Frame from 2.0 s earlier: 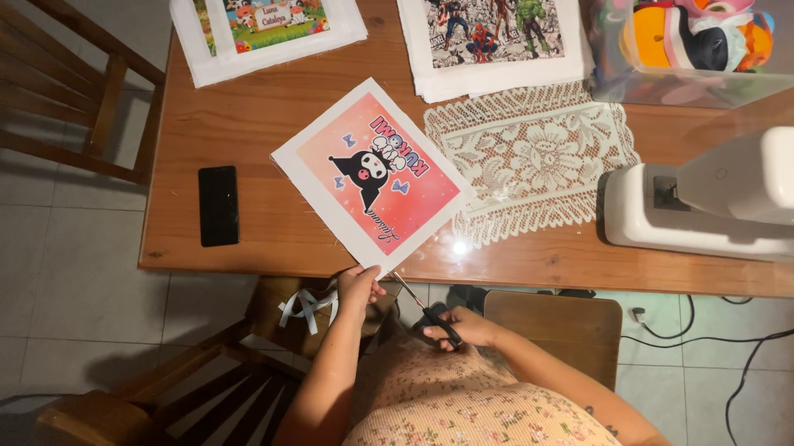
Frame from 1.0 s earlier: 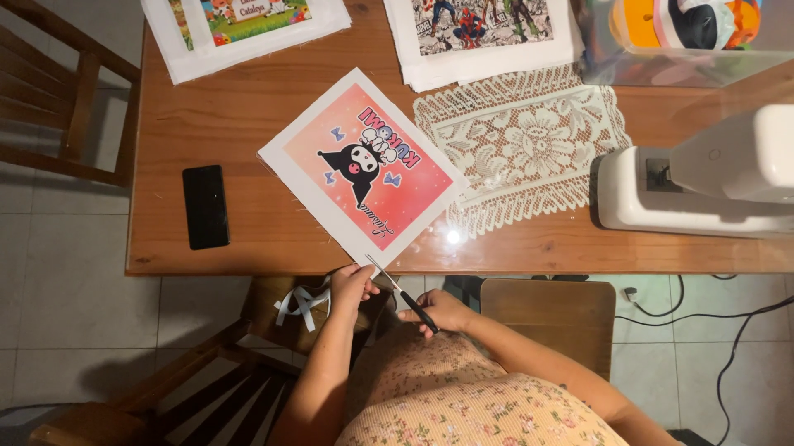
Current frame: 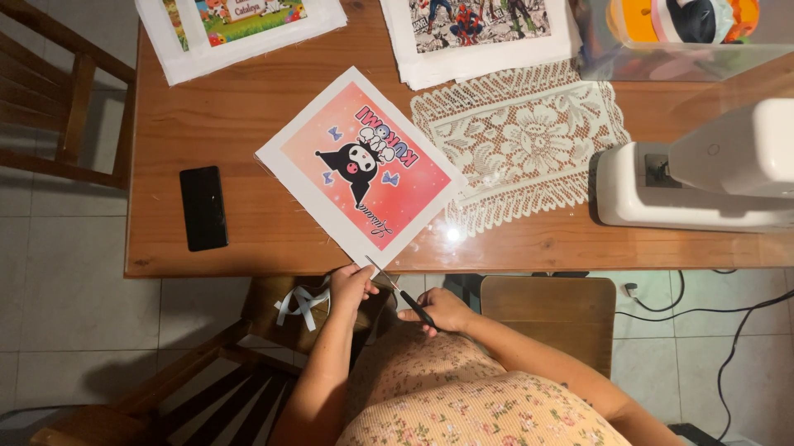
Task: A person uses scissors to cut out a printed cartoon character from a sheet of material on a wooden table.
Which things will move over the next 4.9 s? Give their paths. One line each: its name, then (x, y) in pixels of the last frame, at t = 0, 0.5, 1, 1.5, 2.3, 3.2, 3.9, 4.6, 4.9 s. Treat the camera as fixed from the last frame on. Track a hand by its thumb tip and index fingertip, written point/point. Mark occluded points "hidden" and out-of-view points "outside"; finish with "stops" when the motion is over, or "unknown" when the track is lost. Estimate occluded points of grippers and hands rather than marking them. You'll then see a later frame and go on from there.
pink Kuromi printed fabric sheet: (360, 167) (363, 172) (363, 176) (364, 178) (366, 183) (367, 186) (365, 188) stops
black-handled scissors: (404, 295) (397, 291) (396, 292) (390, 288) (385, 284) (375, 281) (365, 274) (361, 270) (351, 264)
left hand: (372, 269)/(373, 274) (375, 274)/(375, 279) (376, 278)/(378, 282) (379, 281)/(381, 284) (383, 288)/(386, 291) (384, 295)/(389, 294) (381, 301)/(382, 307) (393, 297)/(395, 309) (394, 297)/(395, 303)
right hand: (399, 320)/(421, 325) (390, 314)/(412, 320) (391, 317)/(415, 321) (385, 314)/(409, 318) (394, 309)/(401, 311) (391, 305)/(393, 310) (383, 299)/(389, 303) (375, 289)/(385, 294) (356, 283)/(371, 290)

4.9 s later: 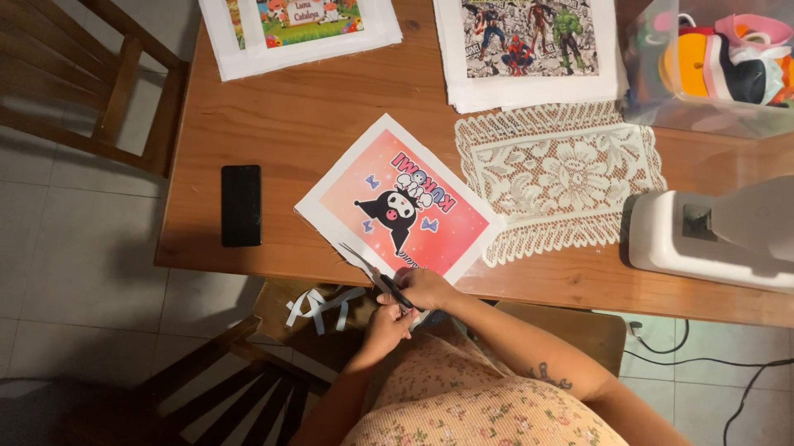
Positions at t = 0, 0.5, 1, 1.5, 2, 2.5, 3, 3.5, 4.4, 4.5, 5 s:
black-handled scissors: (380, 276) (377, 276) (368, 271) (360, 268) (356, 268) (354, 267) (346, 264) (341, 260) (332, 254) stops
white fabric strip: hidden hidden (407, 311) (405, 306) (404, 305) (402, 305) (400, 301) (393, 298) (380, 291) stops
left hand: (414, 313)/(414, 319) (414, 311)/(412, 315) (413, 316)/(413, 318) (413, 317)/(411, 325) (417, 320)/(410, 329) (418, 320)/(413, 326) (420, 322)/(414, 327) (422, 323)/(403, 330) (413, 327)/(401, 328) stops
right hand: (384, 296)/(397, 304) (387, 297)/(398, 303) (376, 292)/(384, 296) (362, 288)/(381, 290) (358, 290)/(380, 291) (362, 287)/(375, 292) (364, 285)/(373, 290) (336, 280)/(363, 283) (329, 275)/(359, 282) (325, 275)/(357, 283) (322, 273)/(352, 278)

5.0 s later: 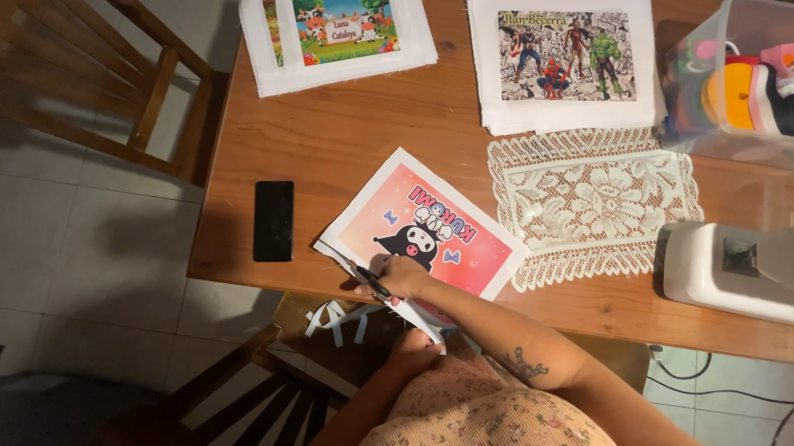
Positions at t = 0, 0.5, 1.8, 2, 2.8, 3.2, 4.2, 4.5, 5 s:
pink Kuromi printed fabric sheet: (421, 238) (423, 238) (431, 203) (434, 201) (436, 201) (434, 208) (424, 221) stops
black-handled scissors: (360, 271) (360, 268) (410, 185) (452, 177) (559, 289) (557, 306) (561, 309) (563, 310) (566, 318)
white fabric strip: (401, 307) (398, 304) (318, 320) (317, 324) hidden hidden hidden hidden hidden
left hand: (439, 350)/(426, 353) (440, 351)/(424, 354) (312, 360)/(317, 359) (310, 356)/(306, 356) (460, 309)/(461, 289) (452, 313)/(474, 288) (417, 313)/(435, 309) (403, 305)/(409, 304) (465, 298)/(477, 285)
right hand: (353, 292)/(382, 298) (352, 287)/(381, 292) (414, 199)/(433, 183) (451, 184)/(465, 177) (527, 291)/(539, 291) (531, 312)/(540, 314) (541, 317)/(547, 327) (543, 320)/(548, 330) (540, 322)/(551, 337)

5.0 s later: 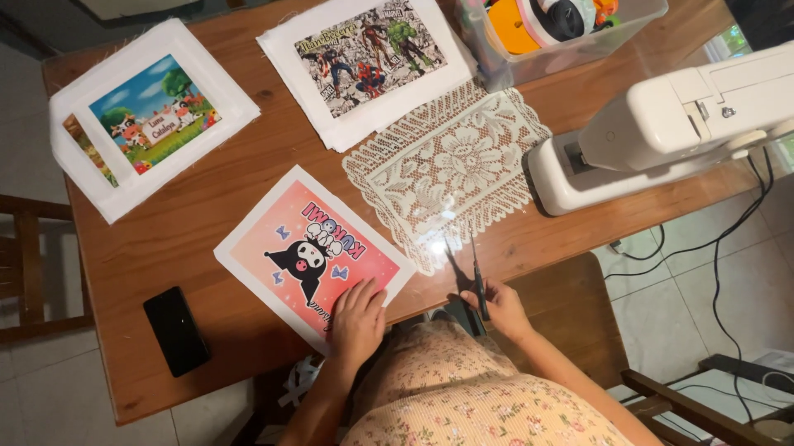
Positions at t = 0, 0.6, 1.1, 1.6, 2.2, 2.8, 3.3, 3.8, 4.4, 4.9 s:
pink Kuromi printed fabric sheet: (313, 258) (322, 264) (312, 268) (355, 244) (352, 247) (360, 242) (356, 239) (357, 234) (388, 235) (384, 246)
black-handled scissors: (479, 279) (483, 282) (482, 285) (492, 289) (490, 292) (461, 293) (466, 288) (444, 265) (401, 252) (409, 269)
left hand: (382, 309)/(385, 292) (388, 325)/(385, 308) (370, 280)/(350, 254) (365, 313)/(389, 282) (377, 313)/(365, 283) (329, 321)/(308, 315) (329, 310)/(332, 302) (351, 278)/(352, 265) (377, 268)/(378, 261) (378, 267)/(383, 260)
right hand: (459, 294)/(475, 302) (462, 296)/(478, 304) (462, 301)/(475, 306) (472, 305)/(484, 309) (474, 308)/(484, 311) (451, 318)/(462, 317) (454, 312)/(467, 313) (425, 287)/(439, 278) (390, 278)/(400, 264) (412, 306)/(430, 280)

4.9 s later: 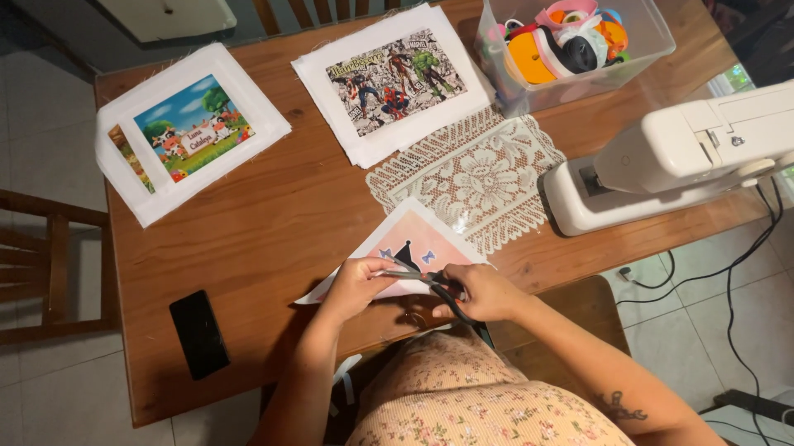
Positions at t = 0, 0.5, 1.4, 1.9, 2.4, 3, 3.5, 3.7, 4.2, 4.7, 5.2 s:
pink Kuromi printed fabric sheet: (406, 258) (406, 259) (406, 265) (406, 268) (404, 276) (404, 281) (405, 286) (405, 285) (406, 289) stops
black-handled scissors: (429, 280) (427, 283) (431, 288) (428, 293) (430, 296) (427, 301) (427, 299) (429, 300) (427, 270) (434, 270) (447, 269)
left hand: (401, 276)/(406, 270) (396, 280)/(401, 276) (396, 287)/(398, 281) (402, 296)/(402, 288) (395, 304)/(396, 299) (402, 311)/(399, 308) (403, 319)/(399, 315) (405, 319)/(401, 315) (410, 305)/(410, 299) (395, 275)/(405, 278) (403, 306)/(387, 254)
right hand: (433, 316)/(449, 292) (435, 312)/(454, 295) (443, 314)/(467, 302) (442, 324)/(465, 308) (444, 325)/(466, 309) (441, 331)/(462, 311) (441, 322)/(459, 309) (441, 330)/(461, 312) (414, 302)/(421, 295) (419, 308)/(423, 294) (425, 303)/(430, 290)

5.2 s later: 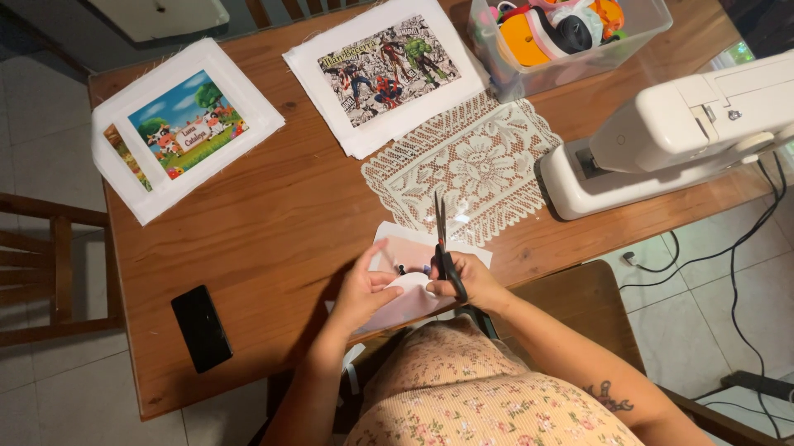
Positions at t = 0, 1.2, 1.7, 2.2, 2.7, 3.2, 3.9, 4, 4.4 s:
pink Kuromi printed fabric sheet: (407, 279) (412, 282) (406, 277) (409, 278) (421, 277) (435, 272) stops
black-handled scissors: (443, 254) (446, 269) (462, 250) (474, 237) (485, 233) (493, 228) (489, 234) stops
thin white thread: hidden hidden (327, 260) (306, 258) (296, 261) hidden hidden hidden hidden
left hand: (401, 292)/(384, 242) (367, 257)/(365, 247) (305, 254)/(301, 245) (264, 256)/(256, 249) (229, 260)/(218, 256) (311, 394)/(316, 392) (370, 308)/(340, 278) (356, 335)/(313, 315) (385, 255)/(375, 232)
right hand: (422, 288)/(427, 275) (423, 310)/(432, 293) (442, 285)/(450, 269) (451, 270)/(463, 258) (466, 260)/(479, 252) (476, 251)/(485, 244) (467, 257)/(482, 252) stops

